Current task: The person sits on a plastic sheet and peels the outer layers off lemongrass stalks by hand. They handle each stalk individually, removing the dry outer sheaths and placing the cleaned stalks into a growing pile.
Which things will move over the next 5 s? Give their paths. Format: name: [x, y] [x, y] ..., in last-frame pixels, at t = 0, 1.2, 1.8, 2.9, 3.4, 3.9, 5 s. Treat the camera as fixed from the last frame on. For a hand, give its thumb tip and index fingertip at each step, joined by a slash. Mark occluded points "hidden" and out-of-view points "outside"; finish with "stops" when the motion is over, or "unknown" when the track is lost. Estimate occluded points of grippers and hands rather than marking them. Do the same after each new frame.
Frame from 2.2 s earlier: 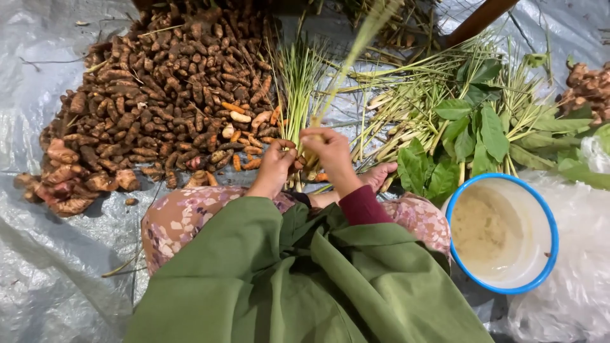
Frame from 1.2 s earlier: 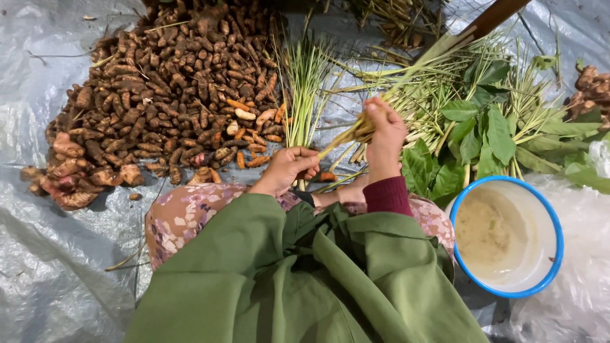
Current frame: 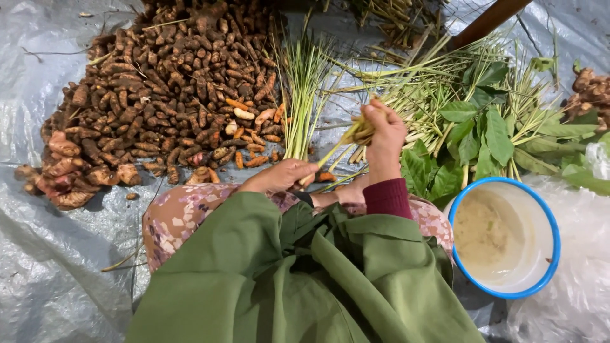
lemongrass stalk: [367, 118] [297, 105] hidden hidden hidden hidden hidden
lemongrass stalk: hidden [385, 113] [374, 105] [353, 78] [379, 94] [344, 79] [353, 82]
wad of dry lemongrass sheaths: [360, 131] [332, 158] [324, 139] [319, 148] [346, 130] [303, 154] [310, 162]
left hand: [314, 163]/[304, 185] [297, 163]/[287, 169] [305, 148]/[302, 150] [309, 148]/[308, 145] [316, 158]/[315, 147] [289, 141]/[291, 136] [295, 140]/[293, 128]
right hand: [364, 106]/[370, 101] [329, 138]/[335, 124] [328, 134]/[330, 123] [316, 127]/[322, 122] [354, 108]/[359, 105] [295, 142]/[306, 145] [300, 145]/[309, 145]

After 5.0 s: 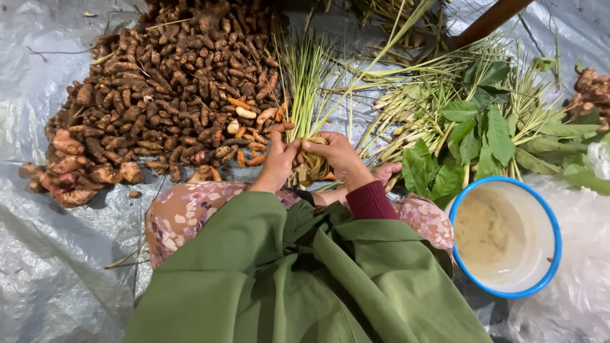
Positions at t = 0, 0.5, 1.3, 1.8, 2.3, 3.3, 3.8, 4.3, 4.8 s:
lemongrass stalk: [355, 82] [303, 67] [365, 97] [292, 101] hidden hidden hidden hidden hidden
lemongrass stalk: hidden hidden hidden hidden [308, 73] [333, 76] [366, 90] [372, 127] [373, 120]
wad of dry lemongrass sheaths: [311, 162] [336, 132] [352, 130] [338, 165] [322, 154] [324, 142] [348, 139] [375, 133] [369, 134]
left hand: [296, 140]/[294, 128] [298, 140]/[299, 125] [315, 175]/[316, 170] [298, 165]/[289, 162] [300, 143]/[306, 142] [321, 159]/[323, 156] [324, 167]/[327, 164] [320, 162]/[319, 156] [319, 156]/[322, 159]
right hand: [301, 145]/[310, 145] [342, 113]/[342, 107] [353, 111]/[357, 104] [340, 149]/[345, 146] [319, 140]/[318, 128] [322, 141]/[322, 126] [336, 134]/[347, 122] [378, 114]/[387, 109] [364, 120]/[373, 108]

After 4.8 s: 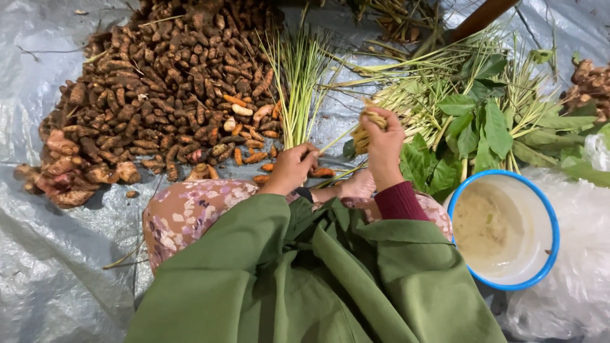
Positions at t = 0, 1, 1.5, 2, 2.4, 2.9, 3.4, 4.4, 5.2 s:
lemongrass stalk: [370, 118] [381, 114] [324, 79] [357, 94] [302, 110] [307, 109] hidden hidden hidden
lemongrass stalk: hidden hidden hidden hidden hidden hidden [373, 128] [354, 83] [361, 93]
wad of dry lemongrass sheaths: [366, 131] [371, 132] [309, 153] [339, 144] [383, 140] [373, 160] [378, 132] [328, 131] [332, 143]
left hand: [316, 154]/[319, 157] [327, 169]/[327, 159] [307, 148]/[309, 145] [321, 167]/[326, 163] [299, 170]/[299, 167] [300, 160]/[284, 166] [318, 171]/[322, 165] [307, 154]/[312, 154] [314, 153]/[314, 162]
right hand: [360, 117]/[369, 106] [372, 112]/[382, 107] [309, 147]/[307, 137] [331, 134]/[333, 124] [396, 114]/[408, 105] [364, 152]/[376, 148] [378, 117]/[381, 106] [323, 131]/[353, 96] [322, 127]/[326, 137]

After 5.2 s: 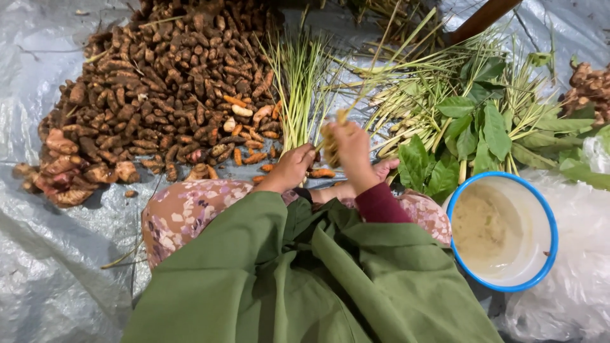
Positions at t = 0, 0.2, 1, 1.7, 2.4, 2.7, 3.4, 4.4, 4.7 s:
lemongrass stalk: [362, 93] [366, 111] [354, 77] [360, 92] [361, 93] [361, 95] [357, 97] [367, 106] [309, 85]
wad of dry lemongrass sheaths: [333, 143] [357, 132] [321, 143] [321, 151] [339, 132] [333, 138] [340, 131] [355, 125] [395, 118]
left hand: [314, 153]/[314, 162] [319, 162]/[323, 171] [308, 145]/[314, 155] [306, 147]/[306, 151] [312, 143]/[316, 161] [309, 145]/[317, 158] [309, 144]/[316, 170] [317, 154]/[321, 165] [287, 138]/[285, 149]
right hand: [322, 127]/[327, 137] [361, 109]/[360, 113] [312, 139]/[318, 128] [307, 143]/[310, 133] [334, 117]/[342, 109] [324, 124]/[330, 116] [337, 113]/[341, 108] [348, 112]/[354, 105] [391, 99]/[400, 92]

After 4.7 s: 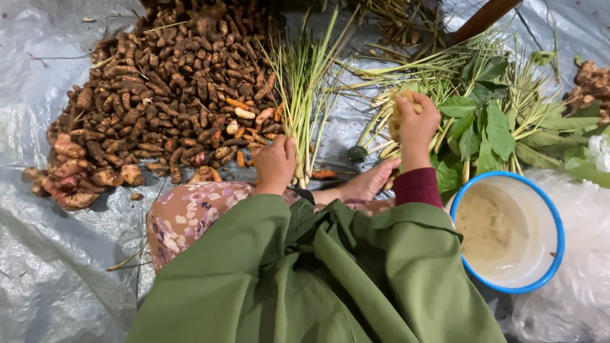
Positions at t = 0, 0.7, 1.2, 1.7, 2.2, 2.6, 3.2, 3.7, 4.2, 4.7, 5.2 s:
lemongrass stalk: hidden hidden [425, 95] [370, 101] [353, 82] [332, 82] [349, 83] [356, 106] [363, 100] [384, 106] [350, 83]
wad of dry lemongrass sheaths: [398, 118] [382, 151] [384, 131] [319, 149] [344, 137] [390, 132] [319, 157] [350, 134] [345, 134] [368, 125] [315, 159]
left hand: [291, 139]/[288, 150] [299, 154]/[291, 151] [305, 149]/[305, 146] [286, 132]/[296, 137] [322, 166]/[317, 157] [303, 155]/[304, 147] [311, 161]/[308, 148] [323, 181]/[326, 168] [309, 163]/[318, 155] [331, 173]/[329, 162] [300, 152]/[302, 160]
right hand: [394, 99]/[404, 92] [380, 140]/[392, 144] [388, 114]/[388, 113] [310, 138]/[313, 128] [332, 138]/[331, 130] [393, 116]/[418, 96] [304, 144]/[306, 135] [351, 109]/[349, 105] [332, 121]/[337, 107] [367, 104]/[373, 94] [301, 153]/[303, 139]

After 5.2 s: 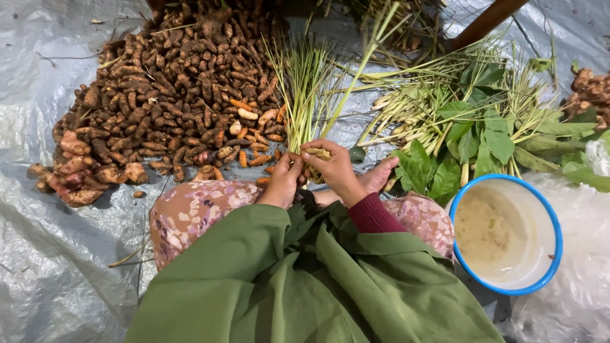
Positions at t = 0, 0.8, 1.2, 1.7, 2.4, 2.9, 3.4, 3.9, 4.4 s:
lemongrass stalk: [351, 88] [388, 115] [357, 91] [375, 106] [371, 106] [352, 89] [372, 122] [292, 103] [295, 111]
wad of dry lemongrass sheaths: [315, 162] [381, 128] [318, 162] [360, 140] [335, 150] [312, 161] [367, 136] [384, 146] [372, 137]
left hand: [301, 156]/[303, 163] [330, 184]/[323, 173] [309, 164]/[306, 162] [316, 172]/[316, 177] [300, 159]/[298, 154] [295, 156]/[301, 143] [324, 187]/[332, 187] [300, 170]/[296, 172] [294, 155]/[287, 146]
right hand: [302, 156]/[304, 143] [382, 109]/[390, 102] [303, 154]/[306, 143] [355, 120]/[359, 112] [324, 138]/[328, 130] [301, 154]/[301, 144] [364, 113]/[370, 107] [393, 126]/[405, 128] [377, 121]/[380, 119]

